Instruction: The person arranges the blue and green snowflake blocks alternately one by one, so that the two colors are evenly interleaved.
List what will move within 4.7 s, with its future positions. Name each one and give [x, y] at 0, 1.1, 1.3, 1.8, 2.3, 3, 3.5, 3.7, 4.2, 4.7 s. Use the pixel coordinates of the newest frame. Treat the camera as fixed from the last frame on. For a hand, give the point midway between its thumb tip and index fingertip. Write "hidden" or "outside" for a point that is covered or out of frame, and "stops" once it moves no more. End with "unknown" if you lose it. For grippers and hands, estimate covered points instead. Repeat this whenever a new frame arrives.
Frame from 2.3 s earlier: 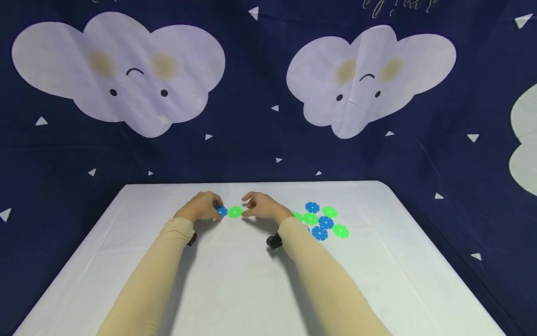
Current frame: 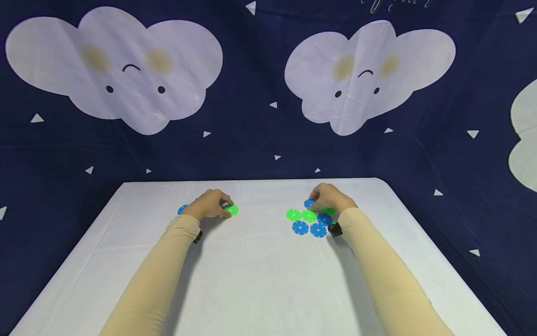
blue snowflake block: [310, 204] [309, 201] [309, 200] [310, 201] [309, 200] [285, 192] [266, 197] [260, 202] [248, 208] [246, 210]
right hand: [311, 205] [311, 203] [311, 202] [311, 204] [309, 202] [284, 194] [266, 199] [259, 204] [248, 210] [245, 212]

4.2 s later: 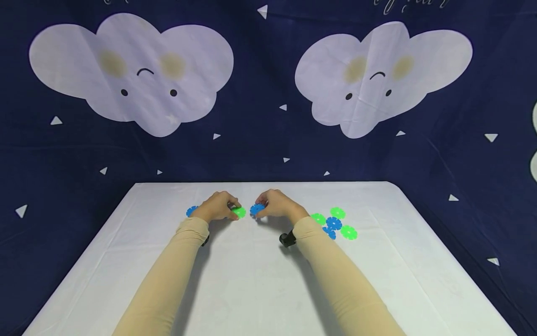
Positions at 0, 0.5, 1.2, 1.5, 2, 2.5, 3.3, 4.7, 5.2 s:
left hand: [240, 213] [240, 214] [240, 214] [240, 214] [240, 214] [240, 214] [240, 215] [254, 210] [257, 212]
right hand: [257, 212] [254, 214] [253, 214] [253, 213] [253, 214] [253, 213] [254, 212] [300, 216] [301, 218]

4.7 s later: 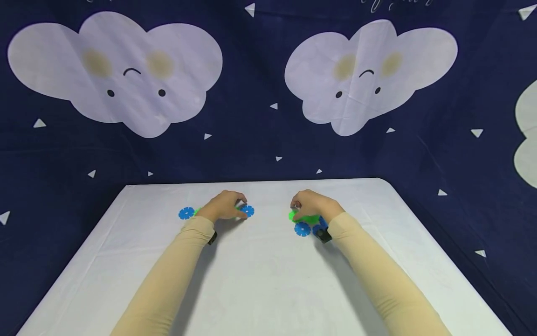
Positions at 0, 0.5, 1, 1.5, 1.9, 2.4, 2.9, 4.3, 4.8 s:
green snowflake block: [294, 216] [295, 215] [294, 215] [294, 214] [292, 213] [292, 214] [292, 213] [268, 207] [262, 209]
right hand: [292, 215] [294, 216] [294, 216] [294, 217] [294, 217] [292, 217] [291, 217] [267, 209] [262, 212]

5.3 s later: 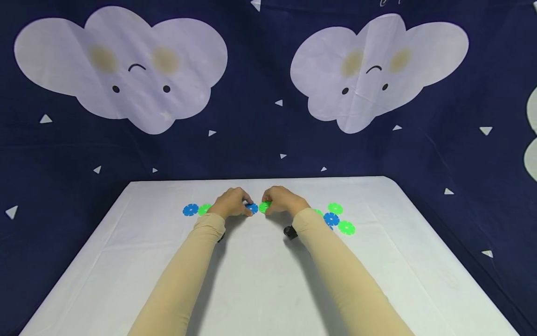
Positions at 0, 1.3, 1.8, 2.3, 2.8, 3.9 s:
left hand: [253, 210] [253, 210] [253, 210] [253, 210] [254, 210] [266, 207]
right hand: [265, 210] [265, 209] [266, 210] [265, 210] [266, 210] [298, 207]

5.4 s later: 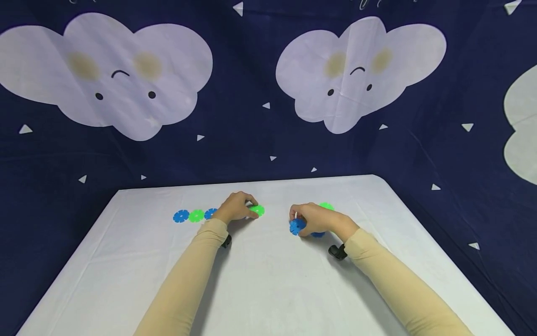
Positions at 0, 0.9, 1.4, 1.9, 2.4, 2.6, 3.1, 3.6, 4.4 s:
blue snowflake block: [297, 226] [293, 223] [288, 213] [283, 209] [279, 209] [276, 209] stops
right hand: [296, 230] [293, 225] [288, 217] [283, 212] [278, 212] [276, 213] [273, 212] [272, 212] [282, 205]

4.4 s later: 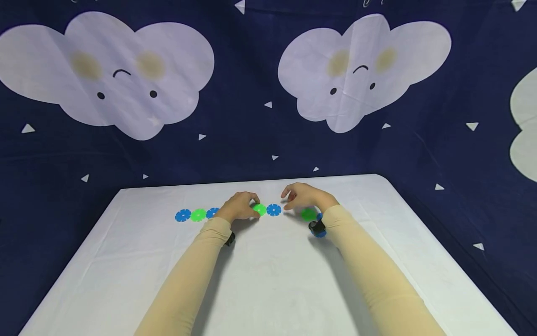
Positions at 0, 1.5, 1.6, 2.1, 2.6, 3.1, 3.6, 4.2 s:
green snowflake block: [309, 215] [309, 215] [308, 215] [308, 214] [306, 213] [305, 214] [304, 211] [294, 207]
left hand: [260, 211] [275, 210] stops
right hand: [283, 204] [307, 215] [307, 215] [307, 216] [304, 213] [304, 215] [304, 212] [293, 210]

